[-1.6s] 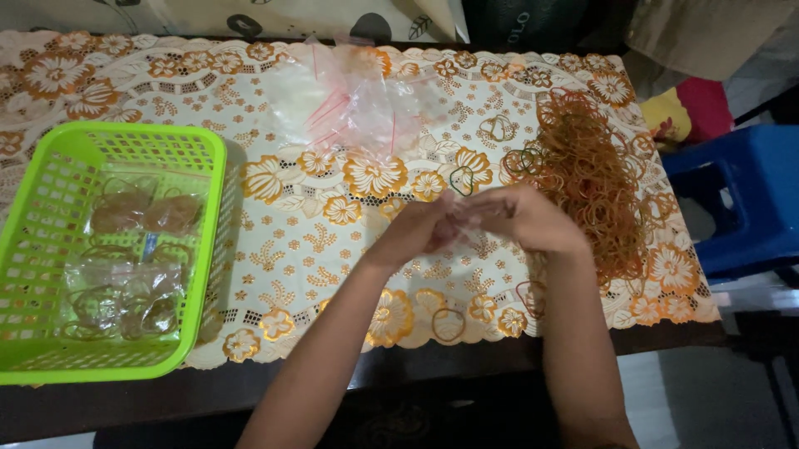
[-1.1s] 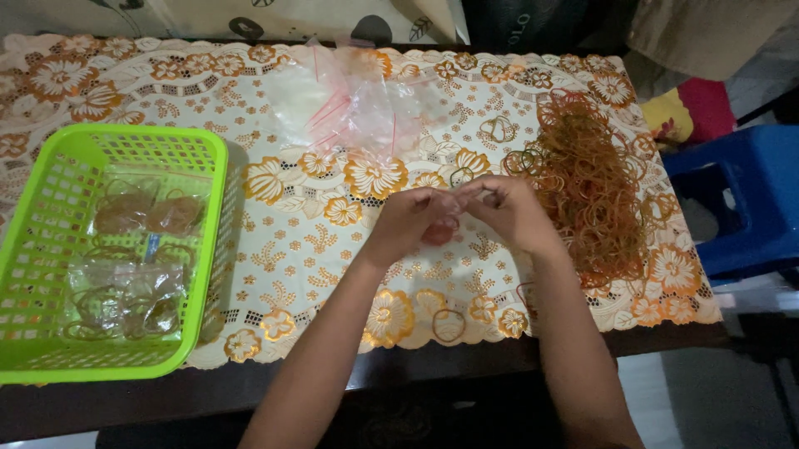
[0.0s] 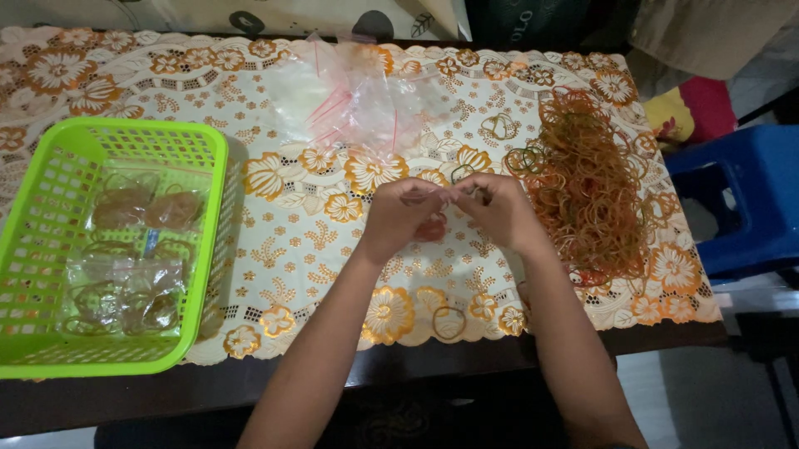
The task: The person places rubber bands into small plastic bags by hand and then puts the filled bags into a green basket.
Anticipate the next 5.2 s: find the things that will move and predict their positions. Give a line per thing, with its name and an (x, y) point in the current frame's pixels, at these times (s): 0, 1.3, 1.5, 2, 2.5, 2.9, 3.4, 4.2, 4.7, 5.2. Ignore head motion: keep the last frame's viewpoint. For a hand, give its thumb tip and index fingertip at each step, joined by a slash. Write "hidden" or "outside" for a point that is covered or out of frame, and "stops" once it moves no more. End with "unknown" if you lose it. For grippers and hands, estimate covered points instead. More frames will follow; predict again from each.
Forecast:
small clear bag of red rubber bands: (432, 220) (440, 215) (445, 213) (457, 203) (455, 206) (456, 204) (451, 191) (448, 194) (445, 193) (442, 204)
left hand: (449, 196)/(449, 189) (436, 197)/(440, 187) (436, 198)/(440, 188) (436, 191)/(436, 183) (445, 195)/(442, 188) (450, 195)/(442, 193) (432, 182)/(423, 182) (435, 184)/(432, 182) (423, 184)/(426, 182) (426, 187)/(428, 180)
right hand: (450, 198)/(446, 192) (467, 193)/(462, 189) (467, 191)/(465, 189) (480, 166)/(470, 178) (461, 164)/(453, 196) (465, 164)/(458, 189) (467, 163)/(465, 165) (459, 170)/(459, 170) (451, 183)/(453, 181) (459, 182)/(456, 177)

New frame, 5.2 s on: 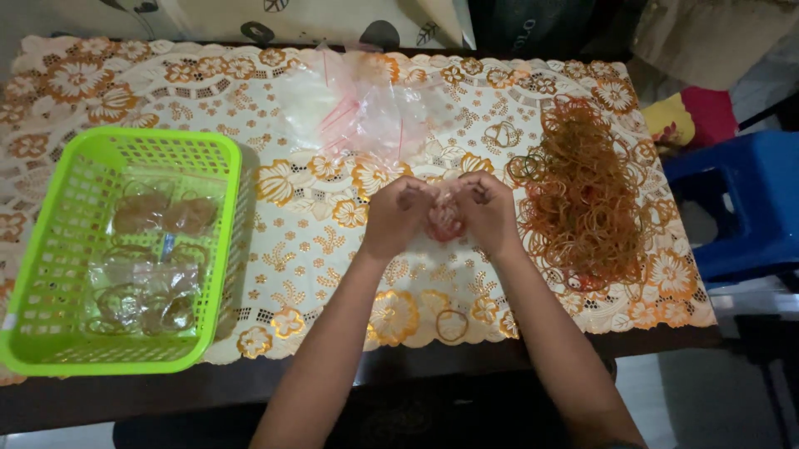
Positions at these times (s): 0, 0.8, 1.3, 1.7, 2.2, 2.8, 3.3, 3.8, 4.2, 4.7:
small clear bag of red rubber bands: (444, 212) (430, 197) (424, 193) (254, 246) (140, 287) (134, 285) (148, 278) (123, 260) stops
left hand: (429, 196)/(430, 189) (403, 176)/(406, 169) (420, 198)/(392, 149) (188, 255)/(197, 240) (77, 304)/(95, 280) (78, 296)/(82, 271) (126, 300)/(110, 269) (157, 265)/(107, 224) (372, 191)/(361, 164) (369, 176)/(361, 159)
right hand: (460, 190)/(458, 185) (435, 210)/(458, 150) (437, 200)/(428, 172) (273, 235)/(246, 212) (141, 306)/(108, 286) (146, 293)/(88, 253) (150, 305)/(123, 255) (173, 273)/(78, 217) (391, 185)/(403, 152) (391, 169)/(400, 158)

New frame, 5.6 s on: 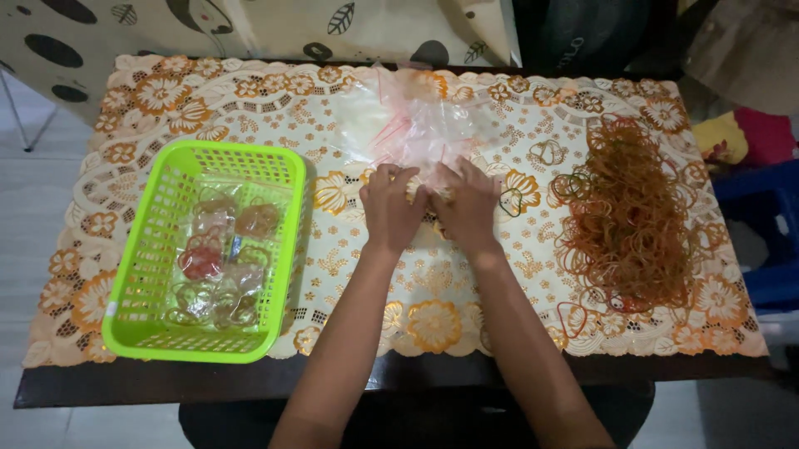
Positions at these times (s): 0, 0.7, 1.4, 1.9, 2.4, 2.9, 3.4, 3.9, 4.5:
small clear zip bag: (434, 165) (442, 191) (464, 203) (477, 209) (475, 207) (475, 213) (471, 220) stops
empty clear zip bag: hidden hidden (418, 200) (388, 205) stops
left hand: (423, 190)/(418, 172) (428, 200)/(428, 189) (453, 214)/(447, 182) (461, 210)/(460, 209) (451, 209)/(455, 204) (476, 220)/(471, 210) (469, 219)/(474, 216) (467, 219)/(469, 211) (462, 216)/(465, 212)
right hand: (422, 189)/(439, 163) (450, 197)/(447, 183) (482, 219)/(477, 210) (491, 219)/(493, 210) (505, 201)/(491, 197) (486, 214)/(489, 207) (470, 223)/(472, 216) (473, 224)/(473, 218) (478, 222)/(479, 218)

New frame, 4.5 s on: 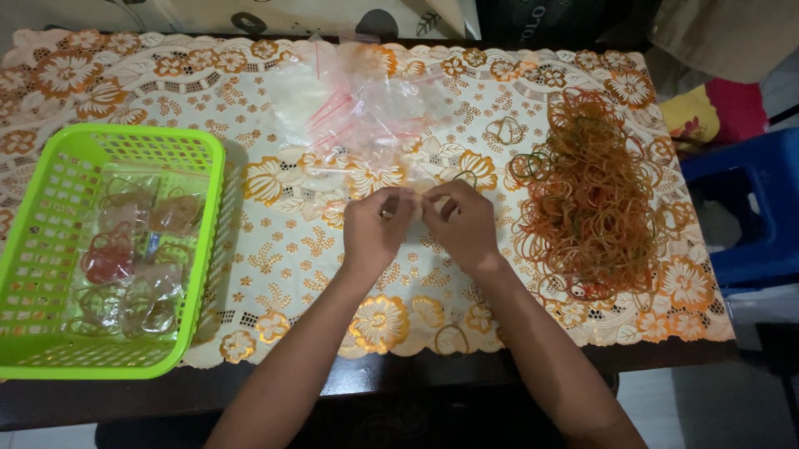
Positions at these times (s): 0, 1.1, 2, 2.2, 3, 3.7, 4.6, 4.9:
left hand: (407, 197)/(411, 193) (405, 203)/(402, 201) (409, 211)/(392, 225) (405, 209)/(390, 221) (438, 209)/(444, 179) (392, 191)/(371, 143) (421, 212)/(387, 151) (432, 244)/(430, 182)
right hand: (426, 204)/(427, 199) (437, 200)/(437, 196) (429, 207)/(438, 203) (436, 199)/(447, 198) (441, 205)/(445, 215) (444, 211)/(441, 212) (439, 217)/(438, 219) (432, 219)/(433, 221)

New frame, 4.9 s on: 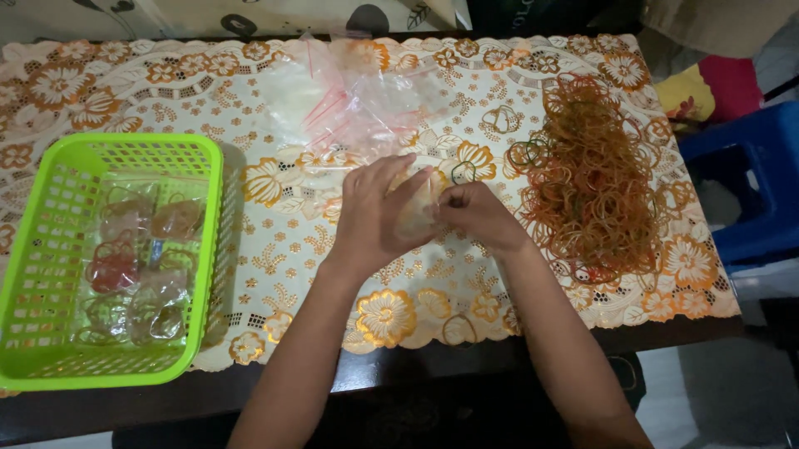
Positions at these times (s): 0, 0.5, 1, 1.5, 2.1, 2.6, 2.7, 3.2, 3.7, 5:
small clear zip bag: (421, 203) (421, 203) (420, 202) (422, 203) (426, 202) (495, 212) (494, 213) (489, 217) stops
left hand: (437, 236)/(431, 173) (436, 228)/(430, 178) (435, 221)/(424, 174) (441, 221)/(435, 179) (449, 224)/(430, 169) (493, 178)/(511, 183) (494, 180)/(523, 186) (479, 188)/(509, 192) stops
right hand: (435, 211)/(435, 212) (433, 215)/(432, 213) (431, 199)/(419, 204) (434, 203)/(399, 205) (489, 195)/(442, 190) (565, 189)/(561, 183) (562, 195)/(555, 189) (543, 208)/(542, 196) (539, 210)/(542, 202) (542, 219)/(540, 207)

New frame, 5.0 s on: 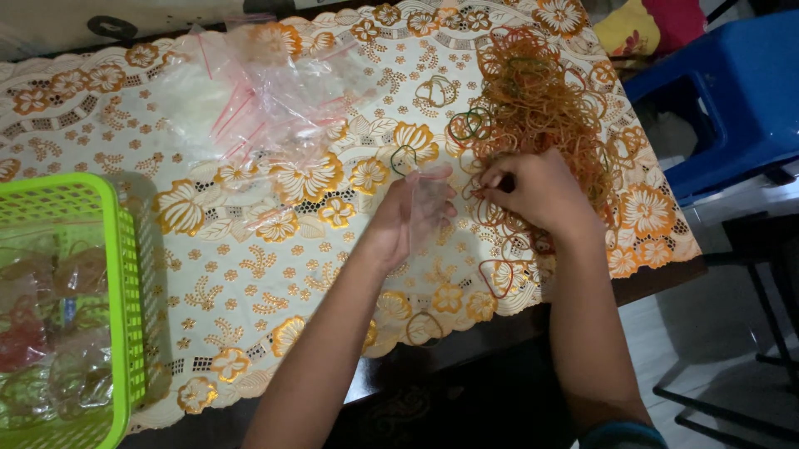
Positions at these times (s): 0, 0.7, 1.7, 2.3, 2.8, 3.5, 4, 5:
small clear zip bag: (428, 206) (412, 198) (402, 199) (429, 216) (436, 217) (432, 224) (435, 227) (437, 210)
red rubber band: (481, 192) (491, 158) (449, 187) (473, 208) (485, 180) (459, 204) (451, 227) (424, 222)
left hand: (412, 171)/(449, 173) (395, 164)/(441, 158) (378, 165)/(429, 161) (423, 183)/(468, 190) (429, 186)/(460, 202) (456, 206)/(469, 213) (464, 214)/(476, 217) (426, 172)/(456, 185)
right hand: (486, 197)/(482, 184) (495, 167)/(481, 141) (480, 167)/(459, 170) (486, 214)/(482, 217) (495, 172)/(501, 176) (464, 208)/(457, 226) (462, 222)/(441, 232) (520, 158)/(525, 145)

